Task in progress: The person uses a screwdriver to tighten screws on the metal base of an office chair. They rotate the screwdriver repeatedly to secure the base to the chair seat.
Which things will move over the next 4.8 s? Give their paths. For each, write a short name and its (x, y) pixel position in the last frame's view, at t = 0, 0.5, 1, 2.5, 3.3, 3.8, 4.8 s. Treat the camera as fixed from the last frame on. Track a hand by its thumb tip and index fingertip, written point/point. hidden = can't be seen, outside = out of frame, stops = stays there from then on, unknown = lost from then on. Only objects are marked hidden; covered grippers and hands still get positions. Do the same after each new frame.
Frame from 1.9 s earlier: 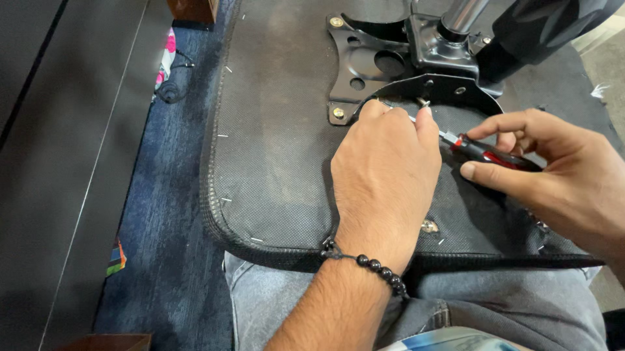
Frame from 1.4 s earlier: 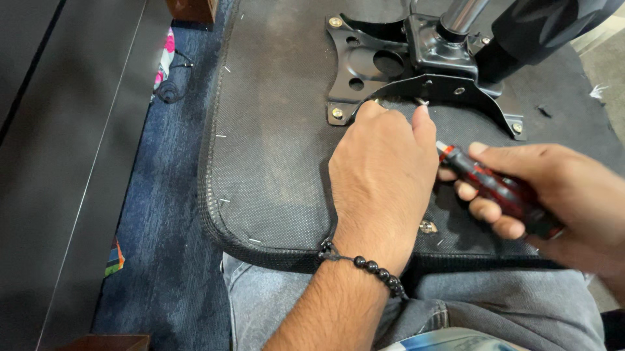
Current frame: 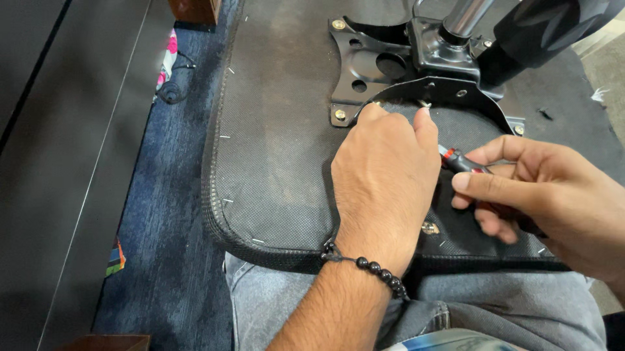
red and black screwdriver: (460, 163) (467, 143) (454, 165) (467, 161) (457, 168) (463, 157) (476, 170)
left hand: (427, 113)/(401, 147) (427, 109)/(404, 148) (426, 110)/(396, 140) (422, 120)/(402, 145) (423, 116)/(398, 146) (421, 111)/(399, 138) (460, 102)/(427, 92)
right hand: (468, 181)/(462, 178) (495, 139)/(478, 155) (458, 177)/(453, 191) (481, 187)/(477, 162) (468, 188)/(458, 167) (496, 147)/(445, 171) (516, 221)/(504, 170)

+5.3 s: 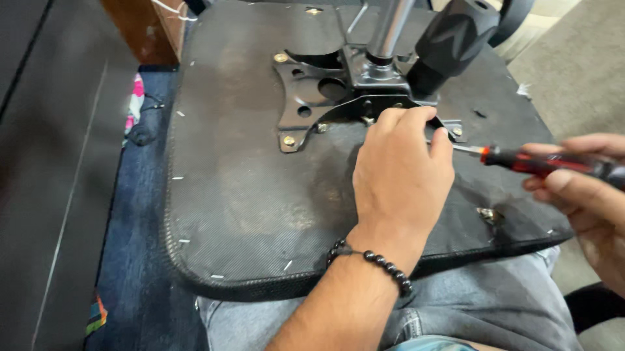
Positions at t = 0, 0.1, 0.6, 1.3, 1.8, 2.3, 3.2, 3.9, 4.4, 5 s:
red and black screwdriver: (502, 157) (537, 149) (558, 114) (560, 108) (555, 108) (566, 131) (590, 205) (587, 191) (598, 211) (595, 196)
black chair seat with metal base: (355, 112) (355, 112) (355, 112) (355, 112) (355, 112) (355, 112) (357, 129) (359, 130) (355, 133) (356, 128)
left hand: (444, 130)/(431, 111) (462, 134)/(451, 111) (471, 137)/(461, 130) (461, 134)/(461, 129) (466, 133)/(459, 128) (465, 131)/(461, 124) (416, 21)/(402, 43) (358, 51)/(321, 64) (356, 49)/(320, 66) (352, 45)/(318, 65)
right hand: (569, 178)/(578, 150) (611, 159)/(613, 139) outside/(623, 96) outside outside outside (548, 150)/(540, 143) (528, 138)/(519, 130) (540, 153)/(531, 140) (528, 133)/(522, 132)

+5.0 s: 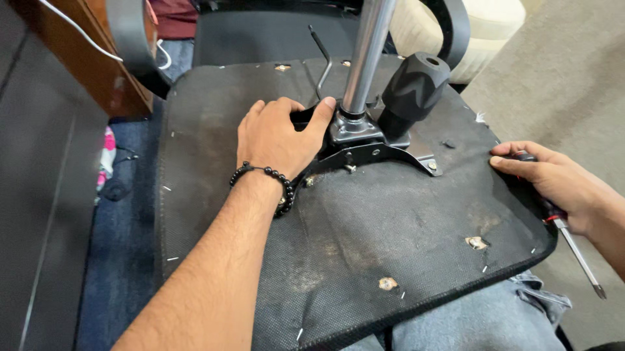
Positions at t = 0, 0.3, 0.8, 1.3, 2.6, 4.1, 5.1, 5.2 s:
red and black screwdriver: (555, 214) (536, 199) (514, 188) (489, 217) (461, 185) stops
left hand: (332, 106)/(300, 117) (328, 104)/(297, 117) (306, 106)/(282, 108) (301, 113)/(283, 110) (307, 131)/(278, 105) (307, 136)/(282, 106) stops
right hand: (494, 160)/(489, 157) (486, 146)/(481, 147) (477, 129)/(472, 124) (438, 145)/(434, 130) (409, 170)/(414, 143) stops

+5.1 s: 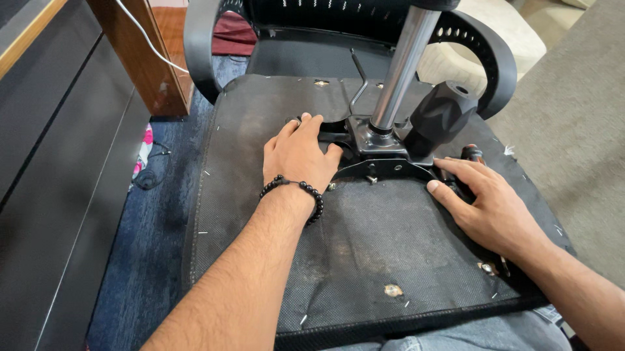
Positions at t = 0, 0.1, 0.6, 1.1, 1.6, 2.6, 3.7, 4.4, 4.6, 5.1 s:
red and black screwdriver: (484, 209) (484, 209) (484, 209) (484, 209) (484, 209) (484, 209) (492, 190) (514, 184) (554, 166) (535, 142)
black chair seat with metal base: (362, 172) (361, 171) (361, 166) (355, 167) (355, 169) (352, 169) (344, 176) stops
left hand: (335, 147)/(316, 117) (335, 147)/(316, 117) (335, 146)/(317, 116) (337, 148)/(316, 116) (342, 148)/(319, 116) (340, 141)/(320, 112) (384, 181)/(346, 151) (380, 187)/(347, 146) (382, 191)/(347, 148) (392, 183)/(344, 149)
right hand: (434, 188)/(438, 163) (434, 189)/(438, 163) (434, 187)/(440, 162) (434, 187)/(441, 162) (433, 187)/(443, 163) (436, 187)/(444, 162) (489, 137)/(462, 147) (556, 121)/(540, 148) (594, 130)/(593, 156) (582, 93)/(577, 134)

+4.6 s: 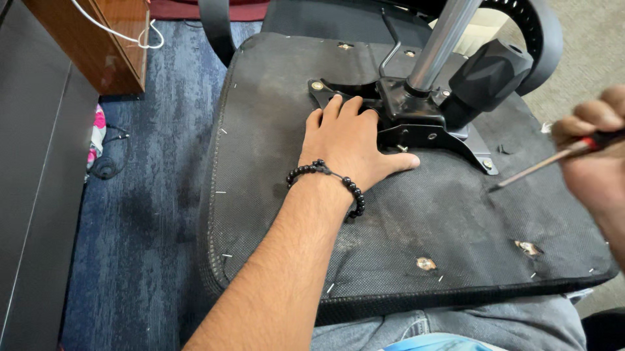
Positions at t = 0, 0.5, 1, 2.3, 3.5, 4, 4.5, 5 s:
red and black screwdriver: (592, 142) (576, 116) (561, 112) (564, 136) (566, 138) (554, 138) (547, 129) (570, 153)
left hand: (415, 165)/(371, 117) (429, 156)/(367, 118) (434, 118)/(383, 110) (536, 162)/(514, 164) (516, 171)/(515, 154) (526, 167)/(513, 157) (533, 149)/(515, 158) (530, 169)/(517, 174)
right hand: outside outside/(624, 107) outside/(596, 86) outside outside outside/(617, 101) outside/(601, 88) (617, 101)/(601, 167)

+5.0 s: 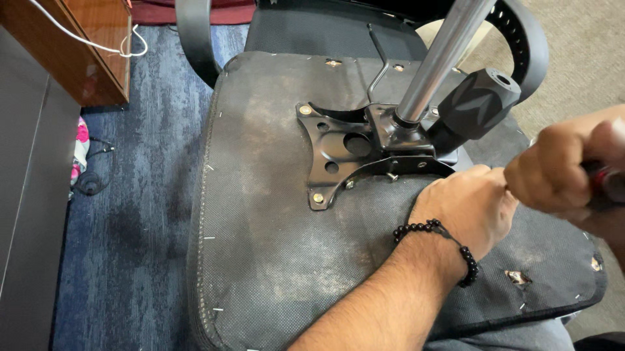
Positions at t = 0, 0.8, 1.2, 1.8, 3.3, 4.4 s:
red and black screwdriver: (561, 180) (549, 197) (546, 193) (553, 179) (569, 164) (552, 155)
left hand: (520, 188)/(506, 191) (519, 190)/(508, 193) (517, 197)/(502, 194) (517, 192)/(500, 191) (521, 180)/(503, 189) (517, 172)/(504, 175)
right hand: (608, 131)/(591, 194) outside/(602, 220) outside/(608, 221) outside outside outside/(618, 104)

